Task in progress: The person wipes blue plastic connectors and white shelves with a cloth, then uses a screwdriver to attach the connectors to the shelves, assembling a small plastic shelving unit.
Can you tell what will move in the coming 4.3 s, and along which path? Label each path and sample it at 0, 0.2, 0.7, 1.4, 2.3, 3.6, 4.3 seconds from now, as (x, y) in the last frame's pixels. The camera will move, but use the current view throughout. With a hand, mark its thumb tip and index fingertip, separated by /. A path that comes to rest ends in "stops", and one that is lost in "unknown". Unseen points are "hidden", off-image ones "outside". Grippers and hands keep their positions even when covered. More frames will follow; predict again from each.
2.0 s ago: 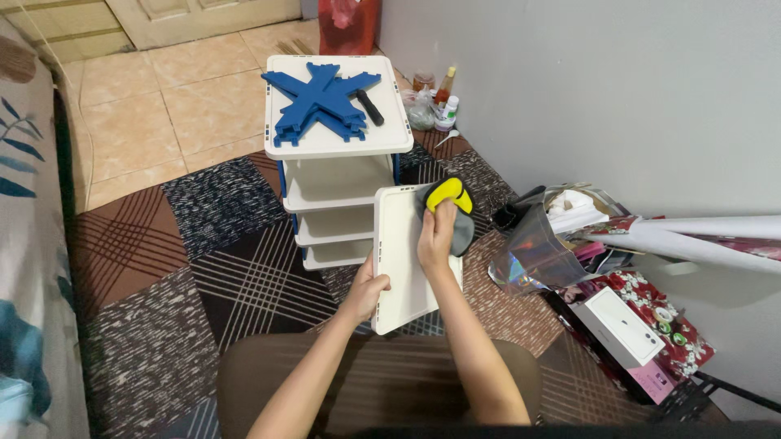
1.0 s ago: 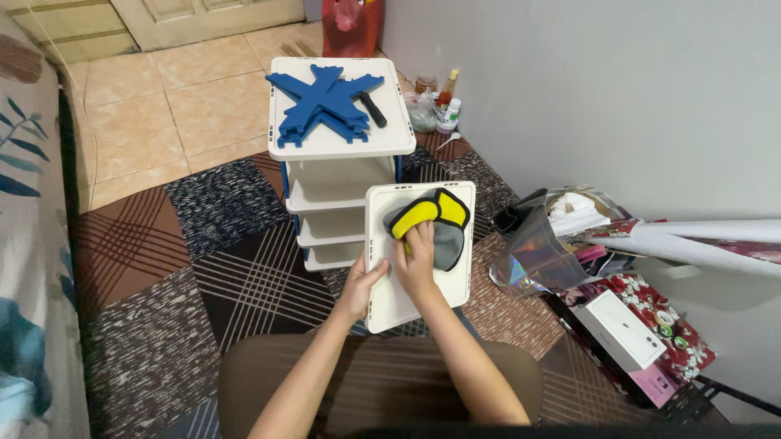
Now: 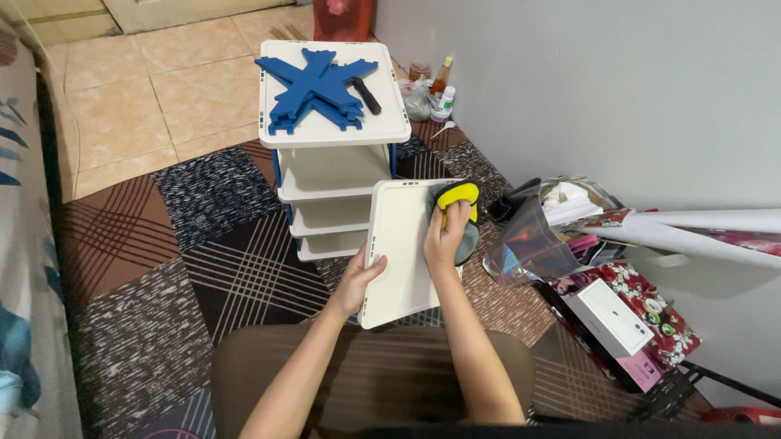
white plastic shelf tray: (410, 251) (410, 252) (412, 250) (417, 252) (397, 228) (371, 182) (386, 161)
yellow and gray cloth: (456, 212) (456, 212) (458, 210) (434, 202) (464, 213) (449, 212) (397, 251)
left hand: (384, 259)/(387, 238) (384, 259)/(389, 237) (386, 260)/(390, 236) (387, 259)/(389, 237) (365, 247)/(369, 227) (330, 224)/(334, 205) (350, 214)/(347, 196)
right hand: (438, 209)/(441, 201) (440, 209)/(444, 198) (442, 209)/(446, 198) (404, 217)/(406, 201) (446, 213)/(459, 202) (440, 238)/(438, 228) (390, 279)/(385, 267)

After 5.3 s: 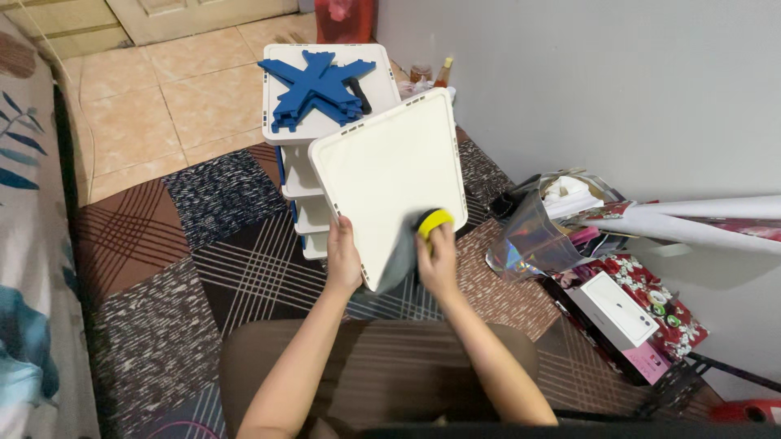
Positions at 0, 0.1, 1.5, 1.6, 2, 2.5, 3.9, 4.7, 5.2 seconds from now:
white plastic shelf tray: (390, 183) (391, 186) (396, 194) (405, 188) (429, 185) (467, 208) (407, 215) (453, 213) (416, 252)
yellow and gray cloth: (419, 238) (430, 229) (421, 225) (410, 246) (493, 222) (525, 225) (452, 189) (443, 265) (510, 238)
left hand: (343, 218)/(356, 202) (341, 222)/(358, 204) (368, 230)/(375, 208) (372, 217)/(374, 195) (346, 202)/(342, 176) (402, 234)/(399, 201) (379, 254)/(376, 217) (436, 254)/(460, 230) (398, 282)/(435, 278)
right hand: (413, 239)/(417, 236) (432, 223)/(435, 211) (402, 232)/(425, 196) (378, 286)/(406, 225) (479, 242)/(486, 230) (541, 196)/(540, 189) (440, 198)/(446, 175) (459, 236)/(447, 231) (514, 231)/(519, 217)

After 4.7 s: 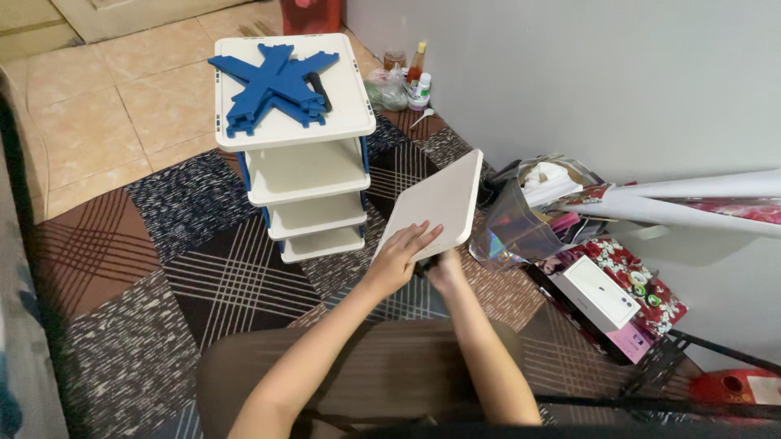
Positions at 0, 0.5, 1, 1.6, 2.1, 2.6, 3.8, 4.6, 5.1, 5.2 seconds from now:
white plastic shelf tray: (433, 210) (399, 252) (385, 271) (387, 270) (411, 238) (406, 236) (396, 252) stops
yellow and gray cloth: (426, 263) (492, 232) (450, 185) (442, 196) stops
white and blue shelving unit: (301, 156) (301, 156) (301, 156) (301, 156) (301, 156) (301, 156) (319, 161) (314, 143) (317, 157) (319, 168)
black-handled screwdriver: (318, 91) (318, 91) (318, 91) (318, 91) (318, 91) (318, 91) (382, 79) (388, 97) stops
left hand: (417, 254)/(440, 228) (383, 282)/(420, 276) (367, 296)/(391, 284) (393, 255)/(378, 221) (394, 229)/(375, 203) (394, 224)/(397, 210) (247, 109)/(253, 107) (248, 120)/(235, 99) (249, 129)/(238, 116) (247, 127)/(236, 117)
right hand: (442, 232)/(430, 227) (496, 224)/(501, 209) (467, 174)/(468, 168) (417, 257)/(458, 248) (450, 204)/(454, 195) (409, 188)/(420, 175) (364, 100)/(388, 100) (371, 110)/(392, 107) (376, 114)/(394, 114) (375, 117)/(393, 115)

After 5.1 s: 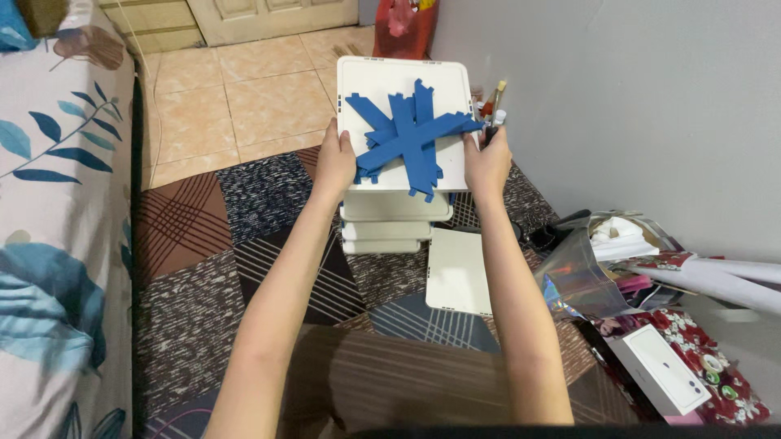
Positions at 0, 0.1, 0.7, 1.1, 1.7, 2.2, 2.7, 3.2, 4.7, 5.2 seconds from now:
white and blue shelving unit: (398, 168) (398, 179) (395, 178) (395, 173) (399, 164) (393, 178) (397, 181) (396, 183) (372, 180) (372, 180)
black-handled screwdriver: (491, 124) (485, 124) (478, 121) (470, 96) (469, 81) (487, 109) (452, 113) (415, 129) (344, 118) (366, 19)
blue X-shaped connector: (408, 139) (408, 139) (405, 135) (369, 87) (454, 63) (484, 88) (421, 94) (391, 115) (330, 99) (332, 96)
left hand: (344, 133)/(335, 120) (343, 132)/(333, 121) (390, 165)/(393, 127) (357, 113)/(358, 89) (350, 103)/(335, 108) (358, 143)/(348, 150) (358, 158)/(362, 159) (351, 157)/(357, 157) (345, 145)/(310, 95) (351, 144)/(314, 92)
right hand: (464, 136)/(482, 139) (463, 139)/(481, 139) (459, 136)/(474, 139) (447, 103)/(465, 103) (440, 81)/(452, 90) (473, 104)/(480, 114) (417, 121)/(439, 116) (385, 138)/(406, 136) (329, 131)/(344, 119) (369, 50)/(361, 33)

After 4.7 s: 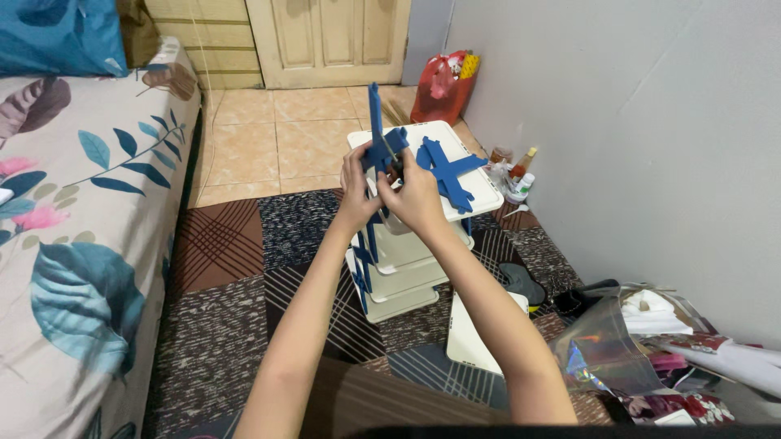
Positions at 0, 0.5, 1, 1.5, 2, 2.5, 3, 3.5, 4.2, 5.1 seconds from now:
black-handled screwdriver: (394, 165) (427, 87) (384, 133) (410, 60) (406, 70) (380, 117) (404, 65) (383, 122) (467, 216) (515, 258)
blue X-shaped connector: (382, 148) (378, 138) (371, 133) (371, 136) (372, 140) (372, 140) (367, 140) (374, 142) (377, 112) (377, 112)
left hand: (390, 187)/(366, 142) (396, 187)/(370, 140) (394, 188)/(364, 143) (393, 194)/(364, 147) (393, 193)/(363, 146) (396, 197)/(362, 146) (391, 198)/(363, 147) (396, 195)/(362, 144) (377, 247)/(354, 232) (344, 197)/(337, 167)
right hand: (381, 174)/(396, 165) (427, 112)/(422, 98) (405, 131)/(394, 117) (418, 78)/(412, 63) (409, 91)/(404, 85) (373, 122)/(372, 110) (394, 67)/(395, 65) (380, 119)/(378, 114) (477, 189)/(486, 179) (509, 255)/(509, 255)

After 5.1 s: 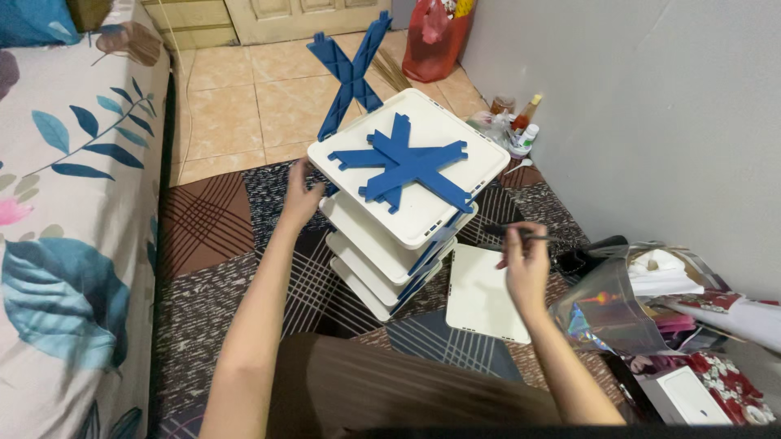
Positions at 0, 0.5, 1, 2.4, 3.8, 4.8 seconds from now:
white and blue shelving unit: (403, 207) (399, 218) (399, 218) (401, 214) (398, 230) (398, 198)
black-handled screwdriver: (517, 233) (448, 157) (410, 150) (351, 56) (429, 157) hidden
blue X-shaped connector: (351, 77) (351, 77) (351, 77) (351, 77) (351, 77) (329, 58)
left hand: (327, 175)/(317, 141) (422, 149)/(419, 146) (401, 146)/(394, 133) (334, 131)/(336, 132) (393, 156)/(387, 151) (341, 150)/(325, 130)
right hand: (511, 230)/(511, 229) (462, 160)/(460, 150) (433, 175)/(440, 146) (366, 46)/(375, 43) (434, 167)/(431, 149) (342, 114)/(339, 112)

